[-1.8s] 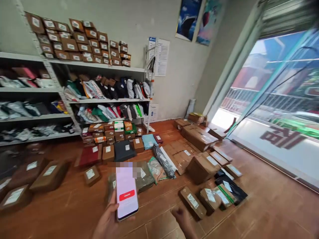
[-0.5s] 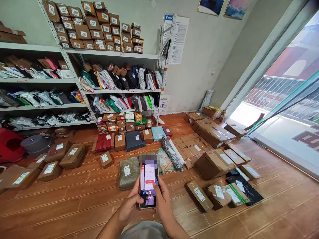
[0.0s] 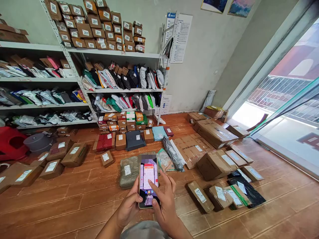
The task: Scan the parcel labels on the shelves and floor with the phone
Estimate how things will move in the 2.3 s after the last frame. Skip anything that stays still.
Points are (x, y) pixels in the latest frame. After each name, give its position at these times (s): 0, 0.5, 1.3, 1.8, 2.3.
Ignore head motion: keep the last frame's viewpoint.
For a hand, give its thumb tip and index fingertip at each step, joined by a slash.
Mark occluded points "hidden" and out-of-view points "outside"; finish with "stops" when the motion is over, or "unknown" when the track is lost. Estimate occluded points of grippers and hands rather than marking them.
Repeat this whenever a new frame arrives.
left hand: (141, 198)/(140, 173) (143, 199)/(141, 171) (144, 203)/(141, 176) (142, 203)/(142, 175) (140, 187)/(141, 172)
right hand: (155, 199)/(149, 180) (154, 197)/(148, 177) (153, 181)/(151, 173) (155, 188)/(149, 178) (154, 197)/(146, 183)

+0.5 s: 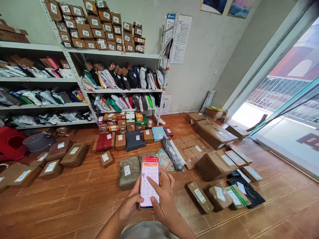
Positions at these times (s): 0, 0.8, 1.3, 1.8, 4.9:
left hand: (143, 200)/(141, 172) (143, 204)/(141, 176) (141, 203)/(141, 176) (139, 188)/(140, 172) (140, 98)/(141, 99)
right hand: (154, 198)/(148, 178) (153, 181)/(151, 173) (154, 188)/(149, 178) (154, 198)/(146, 184) (160, 89)/(160, 92)

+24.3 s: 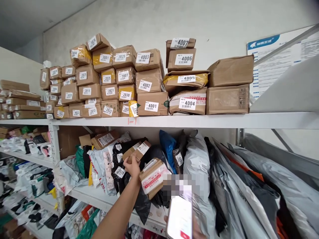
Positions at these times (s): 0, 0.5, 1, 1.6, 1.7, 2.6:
smartphone: hidden (157, 157) (150, 138) (164, 177) (164, 190) (140, 204)
long brown cardboard box with white label: (137, 151) (129, 139) (119, 150) (134, 169) (135, 169) (134, 166)
small cardboard box with red-and-white tape: (147, 147) (146, 150) (137, 154) (140, 147) stops
left hand: (134, 154)/(128, 156) (131, 142)/(122, 144) (120, 159)/(108, 161) (119, 177)/(118, 166) (121, 177)/(121, 166) (123, 177)/(122, 166)

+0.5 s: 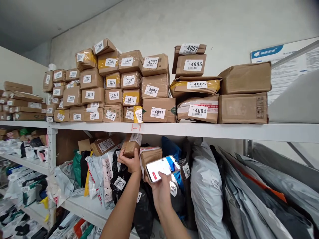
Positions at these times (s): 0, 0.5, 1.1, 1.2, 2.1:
smartphone: (162, 169) (153, 145) (172, 194) (173, 211) (145, 229)
long brown cardboard box with white label: (132, 145) (120, 158) (135, 181) (137, 181) (136, 177)
small cardboard box with red-and-white tape: (151, 159) (139, 163) (144, 156) stops
left hand: (134, 149)/(124, 151) (121, 168)/(108, 171) (119, 190)/(118, 176) (122, 190)/(121, 176) (124, 191)/(123, 176)
right hand: (160, 169)/(166, 164) (152, 143)/(152, 142) (183, 193)/(170, 188) (182, 206)/(168, 204) (154, 213)/(151, 201)

